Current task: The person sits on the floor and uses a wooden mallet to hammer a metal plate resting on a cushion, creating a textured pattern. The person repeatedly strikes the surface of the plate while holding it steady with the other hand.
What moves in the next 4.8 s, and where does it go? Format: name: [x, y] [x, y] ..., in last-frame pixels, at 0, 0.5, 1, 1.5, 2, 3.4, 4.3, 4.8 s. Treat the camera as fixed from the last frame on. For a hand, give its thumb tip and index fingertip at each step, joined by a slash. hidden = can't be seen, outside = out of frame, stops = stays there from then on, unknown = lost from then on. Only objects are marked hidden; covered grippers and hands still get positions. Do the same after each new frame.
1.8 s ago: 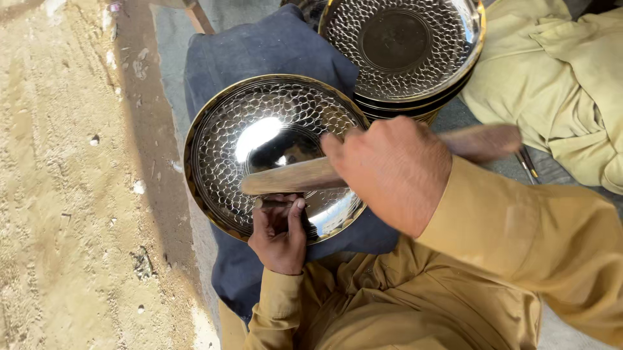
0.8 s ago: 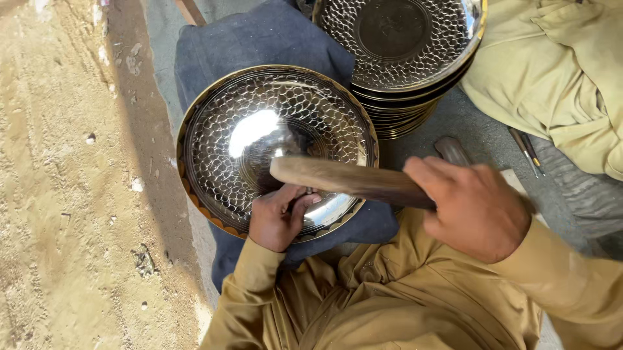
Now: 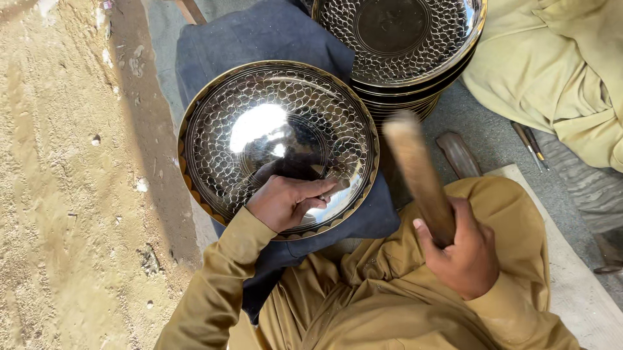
wooden mallet stick: [426, 190] [374, 175] [345, 151] [369, 157] [423, 165] [417, 198] [381, 184] [295, 169]
small metal punch: [331, 189] [295, 190] [273, 202] [277, 201] [293, 193] [339, 192] [304, 190] [267, 207]
left hand: [321, 203]/[335, 182] [302, 204]/[298, 183] [299, 204]/[284, 206] [306, 201]/[289, 199] [312, 199]/[298, 181] [326, 207]/[343, 182] [306, 198]/[303, 176] [292, 203]/[276, 200]
right hand: [418, 227]/[430, 201] [406, 195]/[383, 159] [340, 157]/[331, 138] [357, 157]/[350, 136] [422, 174]/[399, 141] [409, 232]/[428, 214] [410, 202]/[404, 170] [310, 173]/[313, 161]

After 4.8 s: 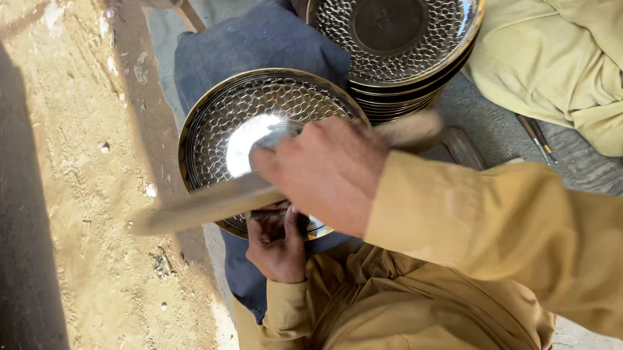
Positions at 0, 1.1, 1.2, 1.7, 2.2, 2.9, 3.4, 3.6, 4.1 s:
wooden mallet stick: [287, 177] [379, 146] [409, 152] [409, 206] [392, 220] [407, 191] [365, 115] [394, 145] [420, 167]
small metal punch: [266, 213] [286, 193] [297, 195] [324, 192] hidden hidden [264, 183] [309, 175] [321, 181]
shiny patterned metal plate with gold rim: [276, 155] [274, 158] [274, 156] [277, 151] [277, 152] [277, 153] [270, 161] [267, 164] [273, 162]
left hand: [291, 208]/[275, 206] [309, 199]/[293, 191] [309, 202]/[297, 179] [328, 203]/[334, 183] [320, 208]/[356, 206] [306, 194]/[334, 184] [283, 209]/[266, 179] [315, 192]/[311, 158] [316, 191]/[331, 167]
right hand: [303, 181]/[305, 168] [394, 143]/[385, 131] [411, 154]/[394, 135] [435, 229]/[436, 202] [405, 237]/[415, 221] [413, 226]/[425, 208] [368, 169]/[379, 134] [399, 192]/[419, 154] [425, 215]/[423, 179]

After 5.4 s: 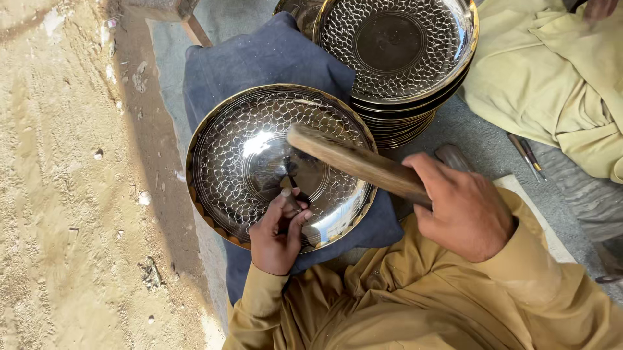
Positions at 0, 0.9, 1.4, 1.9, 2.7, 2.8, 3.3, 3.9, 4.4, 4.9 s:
wooden mallet stick: [385, 173] [363, 179] [375, 200] [380, 159] [418, 197] [428, 190] [420, 206] [392, 160] [388, 177] [405, 179]
small metal punch: [289, 198] [306, 198] [327, 204] [277, 191] [341, 184] [345, 182] [361, 187] [318, 180] [332, 184] [346, 188]
left hand: [305, 214]/[291, 190] [310, 217]/[306, 187] [315, 223]/[328, 191] [295, 206]/[286, 177] [324, 194]/[350, 174] [328, 194]/[355, 174] [339, 200]/[365, 182] [318, 194]/[315, 172] [305, 212]/[285, 202] [337, 201]/[350, 175]
right hand: [417, 208]/[408, 162] [409, 214]/[389, 180] [404, 230]/[407, 203] [382, 202]/[399, 178] [436, 228]/[443, 186] [431, 229]/[442, 196] [419, 235]/[432, 216] [437, 199]/[427, 159] [343, 193]/[341, 178] [429, 214]/[437, 180]

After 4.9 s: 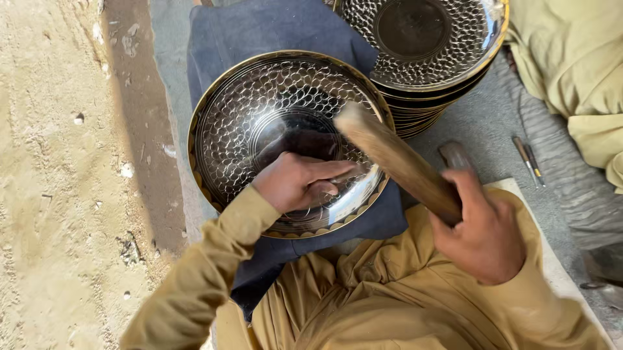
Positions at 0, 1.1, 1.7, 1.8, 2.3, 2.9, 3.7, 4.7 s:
wooden mallet stick: [409, 170] [406, 163] [360, 141] [363, 138] [373, 119] [410, 188] [426, 212] [422, 161]
small metal punch: [347, 174] [327, 170] [281, 177] [283, 177] [291, 166] [334, 178] [361, 193] [284, 186]
shiny patterned metal plate with gold rim: [291, 144] [284, 137] [288, 137] [289, 137] [279, 140] [284, 138] [288, 132] [285, 137]
left hand: [336, 187]/[353, 161] [304, 186]/[328, 155] [304, 184]/[289, 173] [303, 185]/[288, 171] [308, 178]/[304, 155] [318, 188]/[341, 167] [332, 191]/[362, 186] [303, 188]/[289, 184]
right hand: [431, 208]/[443, 174] [430, 204]/[437, 160] [408, 130]/[392, 117] [417, 133]/[403, 113] [418, 158]/[427, 108] [441, 220]/[442, 189] [409, 221]/[430, 210] [398, 161]/[391, 137]

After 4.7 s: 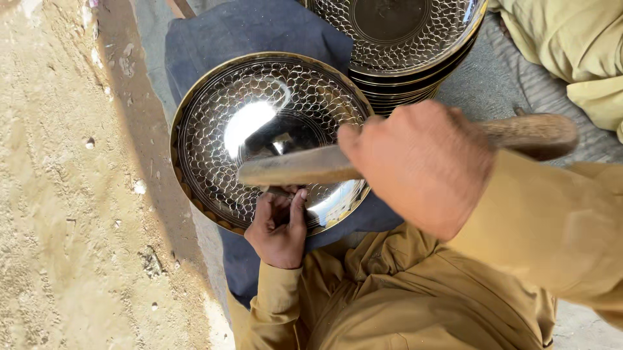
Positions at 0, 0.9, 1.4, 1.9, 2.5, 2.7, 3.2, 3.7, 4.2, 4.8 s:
wooden mallet stick: [409, 155] [404, 183] [421, 189] [405, 163] [376, 146] [388, 149] [402, 194] [390, 211] [370, 148] [401, 137]
small metal punch: [279, 193] [326, 181] [336, 185] [297, 187] [298, 176] [300, 180] [325, 186] [336, 199] [307, 178] [295, 183]
left hand: [299, 193]/[284, 191] [321, 194]/[329, 169] [322, 198]/[340, 180] [306, 193]/[300, 181] [310, 195]/[300, 169] [313, 193]/[298, 169] [327, 199]/[331, 173] [321, 203]/[352, 193] [311, 197]/[310, 172] [313, 199]/[302, 174]
right hand: [383, 157]/[372, 133] [434, 222]/[440, 177] [419, 219]/[434, 195] [416, 174]/[389, 143] [422, 173]/[401, 132] [440, 173]/[419, 125] [444, 227]/[432, 179] [413, 231]/[416, 206] [414, 188]/[410, 151] [408, 146]/[373, 96]

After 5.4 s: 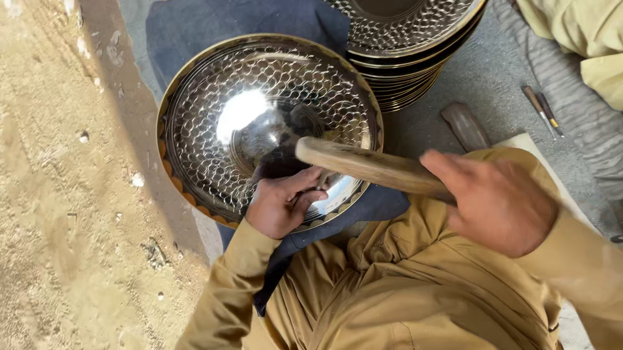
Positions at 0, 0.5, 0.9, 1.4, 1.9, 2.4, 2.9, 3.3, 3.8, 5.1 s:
wooden mallet stick: [401, 176] [459, 184] [400, 213] [394, 191] [370, 146] [420, 162] [398, 224] [415, 213] [374, 145] [370, 130]
small metal punch: [320, 180] [341, 187] [350, 213] [335, 183] [296, 178] [326, 184] [337, 211] [346, 209] [304, 182] [239, 165]
shiny patterned metal plate with gold rim: [270, 133] [271, 132] [268, 134] [272, 134] [266, 139] [266, 138] [266, 134] [273, 136] [267, 138] [282, 145]
left hand: [322, 195]/[323, 165] [329, 203]/[347, 178] [329, 213]/[346, 207] [321, 200]/[339, 177] [313, 203]/[304, 173] [319, 203]/[326, 173] [326, 220]/[353, 214] [324, 219]/[351, 204] [308, 207]/[302, 175] [258, 180]/[235, 158]
right hand: [448, 205]/[427, 156] [446, 214]/[468, 195] [416, 221]/[421, 202] [418, 222]/[424, 195] [411, 163]/[388, 124] [442, 209]/[448, 171] [419, 228]/[419, 210] [419, 224]/[429, 202] [412, 188]/[411, 161] [374, 186]/[396, 155]

